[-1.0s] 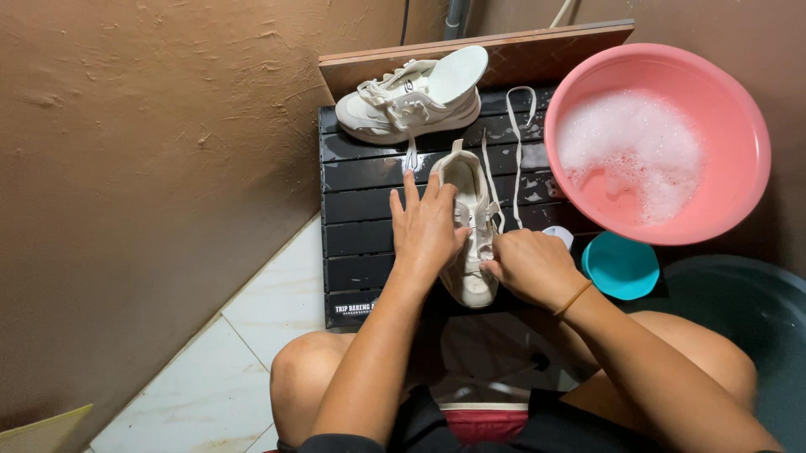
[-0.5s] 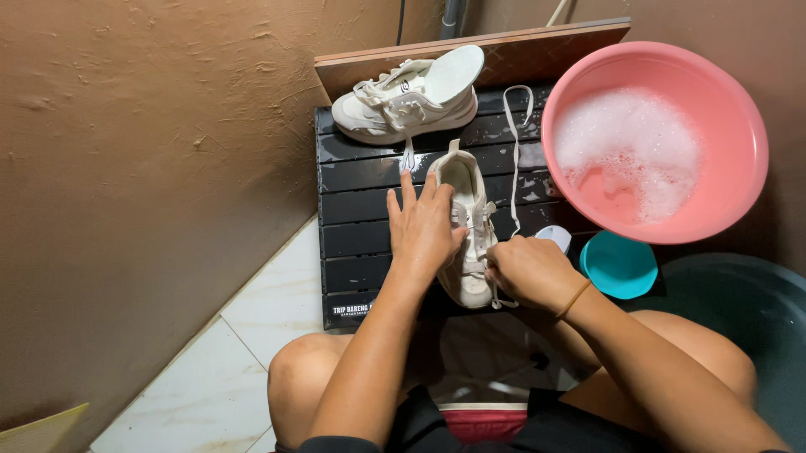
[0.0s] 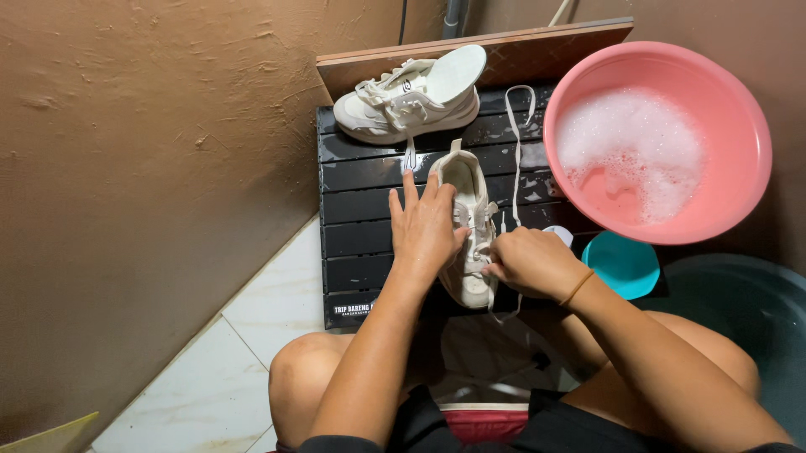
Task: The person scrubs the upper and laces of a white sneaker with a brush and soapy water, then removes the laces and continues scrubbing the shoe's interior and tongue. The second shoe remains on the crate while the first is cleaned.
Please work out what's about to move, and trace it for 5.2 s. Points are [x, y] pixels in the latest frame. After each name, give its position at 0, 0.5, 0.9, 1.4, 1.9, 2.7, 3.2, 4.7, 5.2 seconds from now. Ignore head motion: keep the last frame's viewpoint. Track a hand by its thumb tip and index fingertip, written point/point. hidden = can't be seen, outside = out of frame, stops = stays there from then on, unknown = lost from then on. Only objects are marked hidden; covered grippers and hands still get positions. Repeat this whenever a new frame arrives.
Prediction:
white shoelace: [516, 208] [515, 209] [516, 209] [516, 209] [516, 137] [513, 123] stops
left hand: [466, 234]/[451, 194] [465, 233]/[450, 192] [467, 235]/[452, 193] [466, 233]/[451, 192] [467, 233]/[452, 193] [446, 240]/[455, 199] [456, 231]/[457, 209] [450, 212]/[451, 222] [443, 244]/[439, 192]
right hand: [491, 265]/[510, 271] [482, 273]/[517, 278] [493, 307]/[517, 304] [496, 353]/[506, 336] [518, 236]/[516, 226] [498, 233]/[502, 206] [471, 227]/[480, 199] [478, 217]/[487, 205] [475, 222]/[483, 208]

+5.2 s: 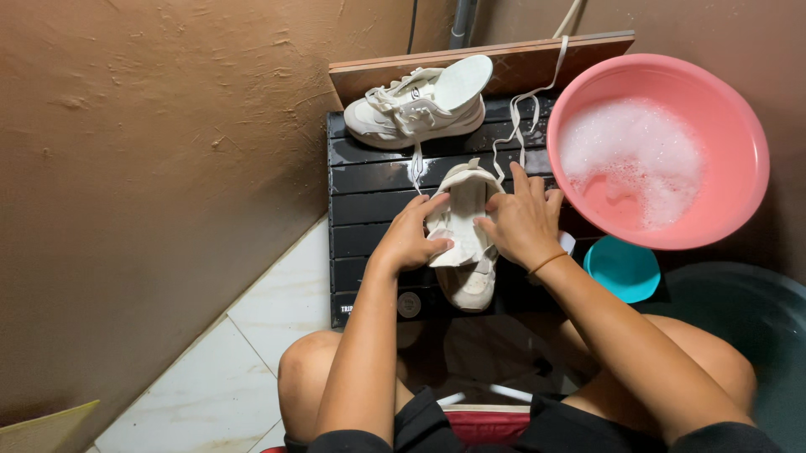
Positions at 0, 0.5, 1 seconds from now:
right hand: [480, 224]/[488, 212] [476, 217]/[486, 217] [487, 223]/[500, 228]

